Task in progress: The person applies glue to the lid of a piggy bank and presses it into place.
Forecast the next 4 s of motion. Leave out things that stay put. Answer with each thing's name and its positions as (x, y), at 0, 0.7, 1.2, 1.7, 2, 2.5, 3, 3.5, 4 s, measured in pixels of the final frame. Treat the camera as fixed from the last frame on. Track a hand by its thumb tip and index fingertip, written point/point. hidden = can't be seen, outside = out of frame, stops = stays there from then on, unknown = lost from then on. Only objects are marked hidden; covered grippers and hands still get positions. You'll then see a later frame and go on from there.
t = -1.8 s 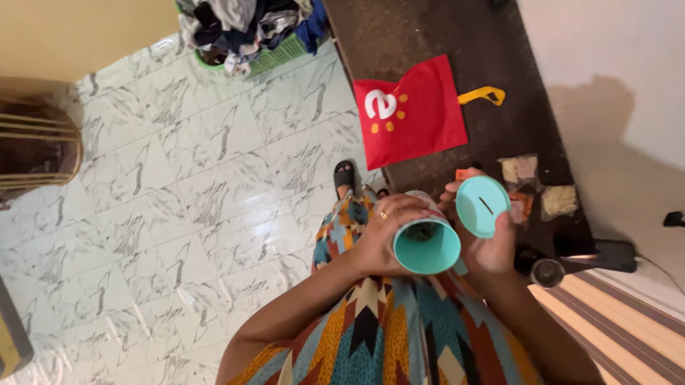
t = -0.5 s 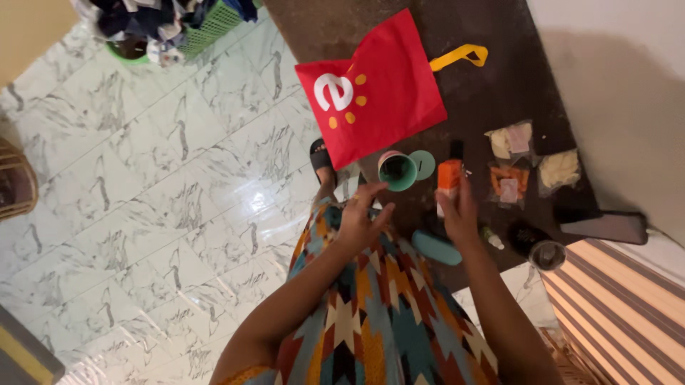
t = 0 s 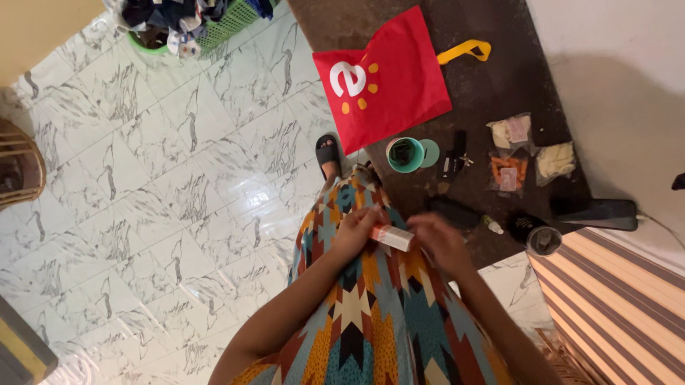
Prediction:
cylindrical piggy bank can with teal inside: (405, 154) (372, 183) (406, 264) (428, 252) (409, 173) (398, 153) (390, 149) stops
orange and white glue box: (393, 236) hidden hidden hidden hidden (351, 203) (363, 215) (360, 233) (361, 253)
left hand: (375, 211)/(380, 227) (349, 218)/(308, 174) (326, 312)/(289, 269) (350, 306)/(322, 246) (357, 225)/(332, 184) (320, 179)/(337, 183) (339, 196)/(349, 196) (331, 199)/(346, 218) (335, 219)/(344, 237)
right hand: (414, 231)/(412, 213) (335, 235)/(340, 189) (298, 324)/(307, 317) (287, 335)/(322, 322) (377, 214)/(394, 171) (382, 166)/(397, 132) (370, 222)/(368, 212) (376, 234)/(369, 241) (376, 275)/(377, 262)

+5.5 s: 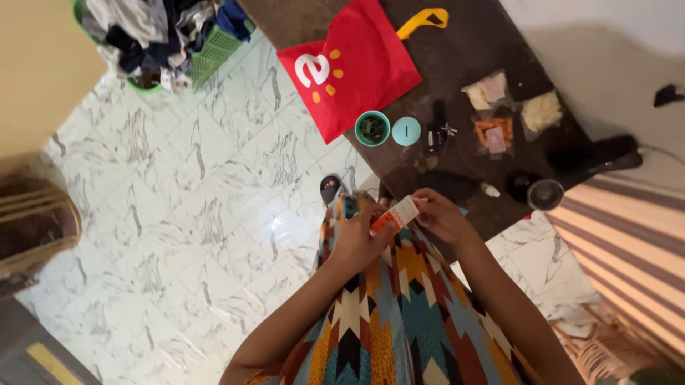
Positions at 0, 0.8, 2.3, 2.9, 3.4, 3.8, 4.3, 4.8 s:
teal slotted piggy bank lid: (406, 130) (394, 125) hidden hidden (389, 160) (364, 203) (329, 217) (331, 212)
orange and white glue box: (395, 217) (385, 161) stops
white glue bottle with orange label: hidden (439, 137) (350, 272) (396, 230) (429, 187) (374, 208) (314, 245) (317, 246)
left hand: (393, 226)/(386, 210) (402, 124)/(394, 105) (327, 271)/(355, 271) (364, 187)/(376, 185) (388, 150)/(385, 136) (368, 227)/(356, 198) (326, 252)/(316, 241) (325, 254)/(317, 241)
right hand: (421, 199)/(413, 195) (434, 131)/(430, 130) (358, 269)/(330, 243) (397, 241)/(381, 220) (434, 200)/(430, 149) (383, 218)/(392, 155) (400, 250)/(407, 213) (402, 235)/(399, 222)

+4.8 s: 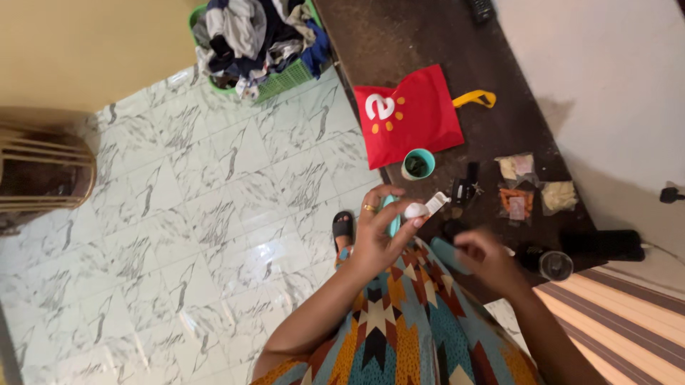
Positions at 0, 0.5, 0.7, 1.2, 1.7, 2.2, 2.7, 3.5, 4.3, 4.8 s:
teal slotted piggy bank lid: (392, 216) (396, 230) (389, 229) (393, 221) (405, 225) (401, 228) stops
white glue bottle with orange label: (415, 212) (427, 228) (449, 225) (473, 221) (471, 217) (468, 217) (471, 217) (472, 219) (471, 221) (471, 228)
left hand: (420, 222)/(416, 207) (430, 245)/(424, 217) (362, 221)/(398, 190) (396, 225)/(402, 209) (398, 229)/(397, 218) (397, 232)/(396, 221) (398, 230)/(394, 222) (393, 229)/(390, 220) (391, 227)/(388, 218) (389, 227)/(383, 223)
right hand: (459, 250)/(459, 237) (435, 237)/(430, 217) (462, 237)/(450, 217) (493, 227)/(478, 213) (483, 224)/(477, 207) (476, 221)/(473, 207) (479, 220)/(478, 207) (478, 221)/(479, 207) (475, 223)/(479, 211) (476, 230)/(479, 220)

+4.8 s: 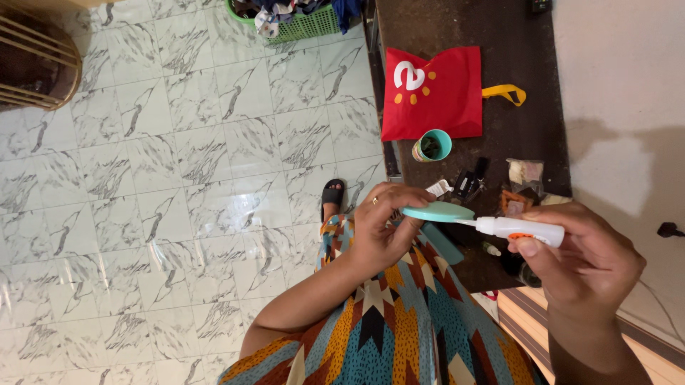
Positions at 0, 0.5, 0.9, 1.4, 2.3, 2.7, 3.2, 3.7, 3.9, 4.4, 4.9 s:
white glue bottle with orange label: (519, 230) (532, 225) (535, 217) (539, 223) (532, 224) (532, 227) (530, 232) (528, 232) (530, 234) (534, 235) (535, 236)
left hand: (426, 211)/(423, 205) (419, 206)/(414, 197) (428, 207)/(415, 194) (421, 203)/(419, 194) (421, 209)/(415, 197) (429, 218)/(432, 177) (429, 219)/(432, 210) (433, 215)/(435, 202) (430, 219)/(433, 208) (429, 216)/(425, 208) (421, 209)/(422, 201)
right hand: (525, 233)/(530, 224) (537, 228)/(544, 215) (544, 217)/(547, 207) (545, 225)/(552, 208) (538, 228)/(546, 219) (536, 231)/(545, 219) (532, 234)/(545, 217) (531, 236)/(542, 221) (532, 236)/(544, 225) (535, 237)/(550, 220) (535, 239)/(550, 220)

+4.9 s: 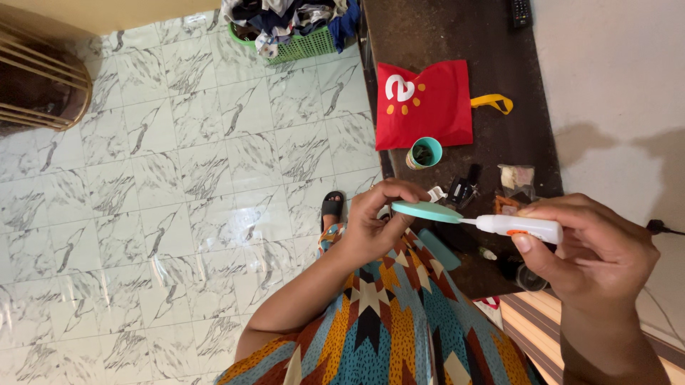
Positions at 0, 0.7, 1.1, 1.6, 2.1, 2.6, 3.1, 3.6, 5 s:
teal slotted piggy bank lid: (427, 211) (423, 208) (424, 201) (426, 189) (418, 181) (420, 183) (424, 187) (426, 203) (416, 215)
white glue bottle with orange label: (518, 227) (518, 228) (516, 222) (502, 221) (469, 221) (465, 225) (487, 216) (500, 217) (493, 230)
left hand: (412, 209)/(413, 201) (414, 208)/(405, 196) (419, 198)/(412, 185) (422, 193)/(429, 186) (415, 187)/(425, 184) (418, 189)/(428, 188) (422, 192)/(426, 182) (419, 198)/(421, 182) (419, 219)/(433, 204)
right hand: (518, 230)/(530, 211) (518, 231)/(533, 210) (515, 226)/(528, 211) (501, 223)/(516, 208) (466, 230)/(483, 212) (461, 233)/(477, 216) (486, 221)/(505, 206) (502, 222)/(515, 207) (494, 231)/(506, 216)

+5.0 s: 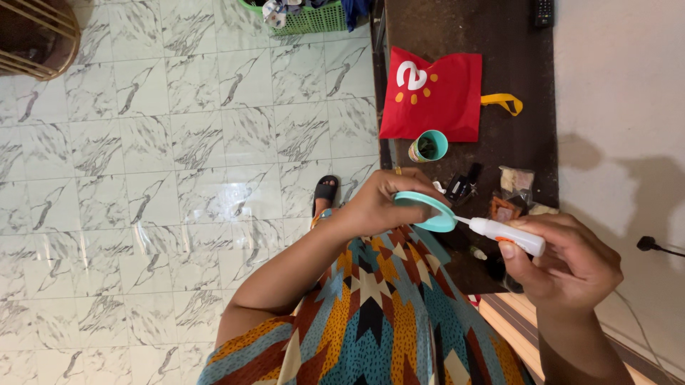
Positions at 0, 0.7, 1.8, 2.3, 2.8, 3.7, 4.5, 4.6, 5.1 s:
teal slotted piggy bank lid: (426, 211) (421, 203) (422, 210) (423, 204) (419, 206) (419, 205) (424, 202) (421, 197) (418, 200)
white glue bottle with orange label: (506, 234) (501, 231) (496, 233) (496, 229) (497, 229) (472, 236) (466, 229) (468, 229) (477, 226)
left hand: (428, 215)/(445, 201) (423, 215)/(437, 200) (425, 223)/(441, 207) (430, 218)/(433, 206) (427, 209)/(424, 199) (430, 216)/(433, 198) (426, 208)/(436, 195) (424, 208)/(435, 193) (422, 204)/(411, 173)
right hand: (507, 236)/(521, 222) (501, 233)/(515, 220) (496, 236)/(510, 220) (496, 232)/(508, 218) (495, 233)/(511, 218) (471, 244)/(486, 225) (464, 236)/(478, 220) (464, 234)/(480, 218) (476, 234)/(493, 216)

